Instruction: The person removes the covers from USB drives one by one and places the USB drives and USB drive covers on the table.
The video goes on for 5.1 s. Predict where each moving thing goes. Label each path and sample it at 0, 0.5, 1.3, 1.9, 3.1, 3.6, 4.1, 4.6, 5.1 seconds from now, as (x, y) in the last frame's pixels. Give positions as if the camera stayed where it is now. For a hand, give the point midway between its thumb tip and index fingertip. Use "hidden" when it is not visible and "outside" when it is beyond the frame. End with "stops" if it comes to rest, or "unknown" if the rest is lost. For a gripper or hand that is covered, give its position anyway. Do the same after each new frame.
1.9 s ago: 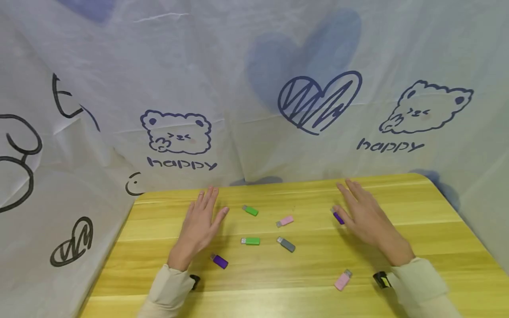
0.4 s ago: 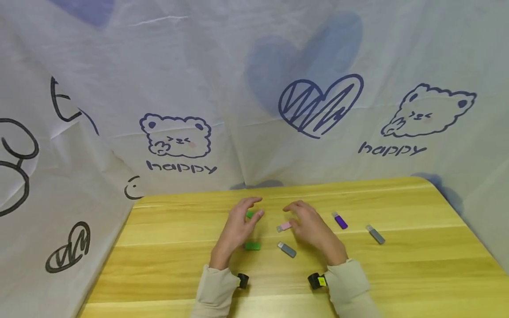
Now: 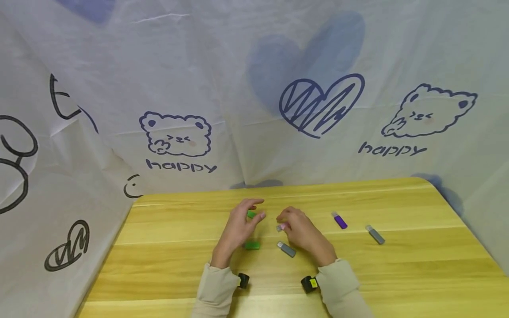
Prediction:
pink USB drive: (284, 227) (284, 227) (284, 216) (279, 215) (276, 215) (276, 216) (282, 213) (293, 205) (288, 201)
clear USB cover: (278, 229) (278, 229) (277, 214) (274, 210) (271, 209) (271, 209) (259, 205) (260, 207) (262, 209)
right hand: (278, 220) (279, 223) (278, 213) (273, 211) (271, 211) (272, 212) (277, 209) (289, 198) (285, 195)

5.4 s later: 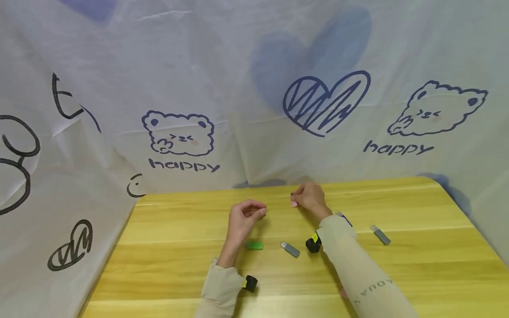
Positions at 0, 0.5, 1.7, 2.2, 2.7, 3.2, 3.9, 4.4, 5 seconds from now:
purple USB drive: (346, 220) (346, 220) (346, 220) (346, 220) (346, 220) (346, 220) (343, 219) (341, 214) (327, 209)
clear USB cover: (266, 209) (267, 212) (285, 204) hidden hidden hidden (285, 205) stops
clear USB cover: (339, 214) (339, 214) (339, 214) (339, 214) (339, 214) (339, 214) (338, 216) (337, 210) (322, 205)
left hand: (263, 206) (265, 209) (282, 198) (283, 199) (280, 191) (279, 198) (276, 205) (277, 206) (283, 206)
right hand: (290, 195) (295, 193) (347, 204) (351, 206) (345, 207) (338, 212) (336, 216) (333, 213) (321, 207)

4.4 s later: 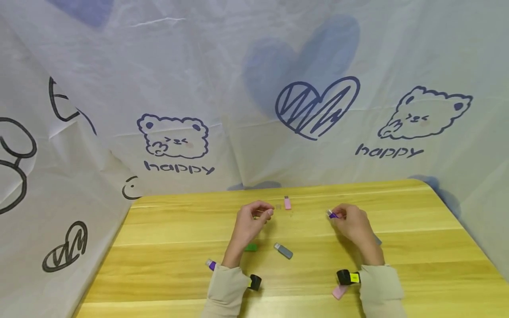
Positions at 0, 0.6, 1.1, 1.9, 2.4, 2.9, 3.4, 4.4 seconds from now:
purple USB drive: (333, 216) (319, 210) (299, 209) (287, 215) (286, 215) (285, 215) (286, 217) (295, 220)
clear USB cover: (329, 212) (314, 206) (295, 206) (284, 211) (283, 211) (281, 211) (283, 211) (269, 201)
right hand: (326, 215) (314, 208) (295, 207) (283, 212) (282, 212) (282, 213) (283, 213) (291, 217)

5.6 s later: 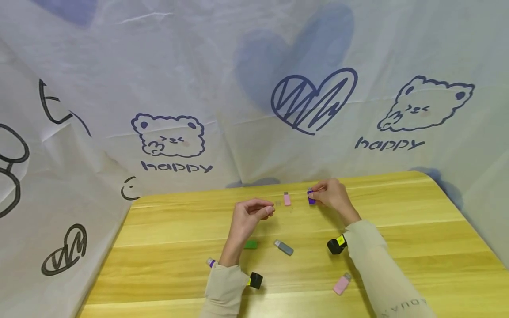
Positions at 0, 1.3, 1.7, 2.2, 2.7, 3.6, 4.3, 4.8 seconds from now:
clear USB cover: (274, 208) (278, 210) (288, 210) (297, 198) (301, 200) stops
left hand: (270, 204) (274, 207) (285, 207) (291, 194) (297, 195) (300, 187) (278, 195) (260, 198)
right hand: (306, 191) (315, 194) (322, 208) (359, 212) (382, 216) (376, 217) (368, 218) (364, 222)

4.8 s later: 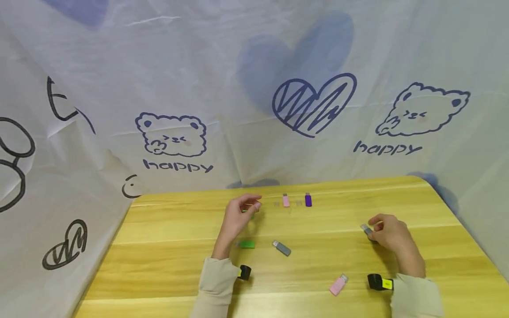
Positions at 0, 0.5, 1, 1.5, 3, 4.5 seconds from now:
gray USB drive: (370, 233) (368, 230) (355, 219) (336, 211) (295, 219) (299, 218)
clear USB cover: (364, 227) (363, 226) (350, 215) (331, 207) (291, 216) (271, 205)
left hand: (259, 198) (262, 201) (266, 200) (272, 201) (286, 211) (269, 202)
right hand: (361, 224) (361, 226) (349, 218) (330, 209) (291, 217) (296, 216)

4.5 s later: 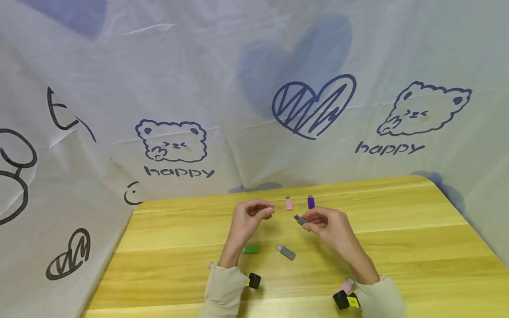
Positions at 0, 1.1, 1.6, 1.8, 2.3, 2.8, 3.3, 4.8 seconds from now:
gray USB drive: (301, 221) (275, 199) (267, 201) stops
clear USB cover: (274, 208) (255, 206) (251, 204) (249, 204) (248, 204) (250, 203) (256, 203) (257, 208)
left hand: (271, 205) (254, 203) (249, 201) (247, 201) (246, 201) (248, 202) (253, 200) (247, 196)
right hand: (299, 219) (272, 195) (265, 196) (265, 198) (265, 199) (273, 194) (290, 201) (302, 205)

